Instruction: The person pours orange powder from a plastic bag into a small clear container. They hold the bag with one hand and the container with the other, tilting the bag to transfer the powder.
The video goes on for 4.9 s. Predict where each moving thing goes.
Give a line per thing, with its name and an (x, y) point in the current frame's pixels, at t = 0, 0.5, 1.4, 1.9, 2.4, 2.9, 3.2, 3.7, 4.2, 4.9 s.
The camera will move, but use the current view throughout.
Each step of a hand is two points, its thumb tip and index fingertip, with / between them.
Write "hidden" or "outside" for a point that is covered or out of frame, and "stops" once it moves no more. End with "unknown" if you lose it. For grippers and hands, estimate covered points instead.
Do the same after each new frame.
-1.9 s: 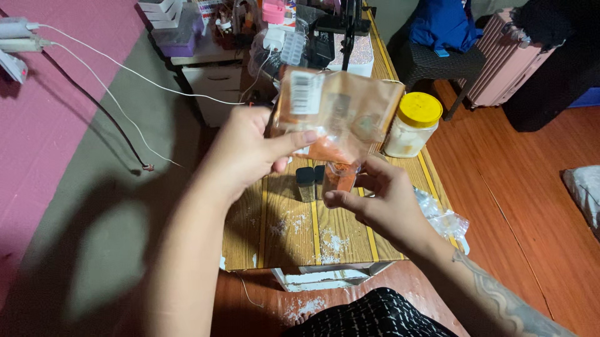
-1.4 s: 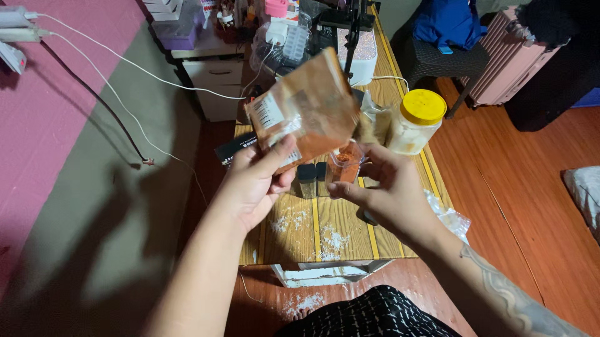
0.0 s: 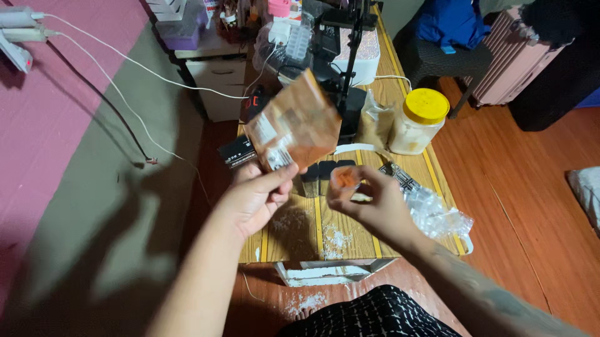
plastic bag of orange powder: (294, 124) (300, 163) (308, 160) (314, 162) (308, 163) (301, 156) (300, 154) (302, 156) (308, 159) (306, 158)
small clear spice container: (342, 183) (333, 198) (328, 203) stops
left hand: (291, 169)/(290, 164) (303, 194)/(298, 190) (298, 183)/(294, 183) (294, 186)/(295, 184) (293, 188)/(292, 187) (290, 181)/(291, 181) (293, 183)/(293, 181) (294, 184)/(295, 182) (301, 188)/(301, 186) (301, 186)/(300, 184)
right hand: (333, 204)/(338, 176) (329, 213)/(333, 196) (341, 160)/(340, 165) (345, 172)/(348, 170) (338, 182)/(341, 170) (337, 176)/(332, 174) (333, 174)/(329, 168) (335, 175)/(331, 167) (337, 168)/(335, 170) (339, 169)/(337, 166)

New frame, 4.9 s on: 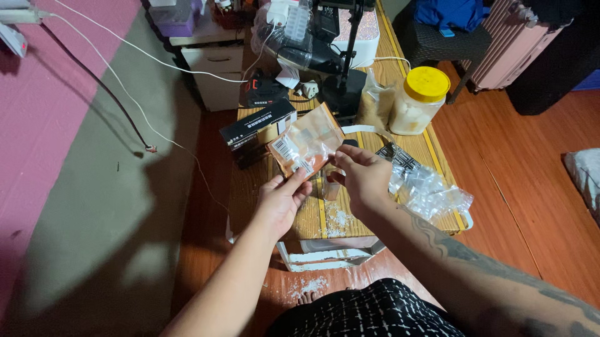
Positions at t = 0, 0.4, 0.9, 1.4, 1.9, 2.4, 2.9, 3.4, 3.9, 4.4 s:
left hand: (302, 171)/(301, 169) (301, 170)/(300, 169) (300, 172)/(299, 169) (299, 171)/(300, 170) (304, 176)/(303, 175) (293, 170)/(293, 168) (295, 168)/(294, 166) (289, 149)/(297, 157) (295, 153)/(303, 157) (287, 154)/(294, 153)
right hand: (340, 153)/(337, 149) (340, 152)/(335, 149) (340, 152)/(339, 154) (337, 149)/(339, 156) (339, 149)/(342, 156) (342, 152)/(336, 157) (347, 153)/(337, 156) (347, 160)/(340, 164) (349, 155)/(346, 158) (344, 159)/(341, 161)

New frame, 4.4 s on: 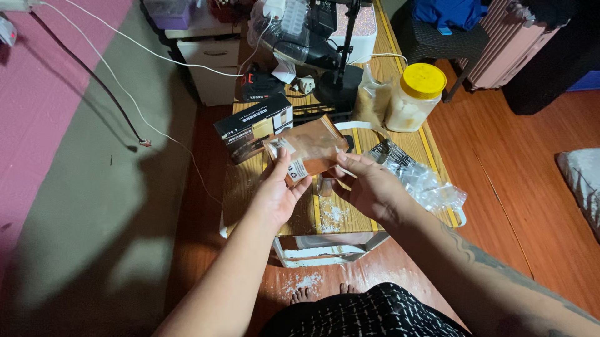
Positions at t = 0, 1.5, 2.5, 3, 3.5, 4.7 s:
plastic bag of orange powder: (306, 149) (290, 149) (304, 119) (317, 111) (331, 108) (345, 102)
small clear spice container: (324, 184) (327, 183) (342, 168) stops
left hand: (284, 151)/(292, 150) (271, 154)/(275, 154) (275, 119)/(282, 121) (287, 104)/(293, 116) (306, 98)/(304, 116) (323, 133)/(318, 108)
right hand: (342, 156)/(339, 158) (325, 196)/(334, 169) (340, 178)/(341, 158) (343, 176)/(343, 158) (339, 178)/(342, 155) (346, 173)/(344, 152)

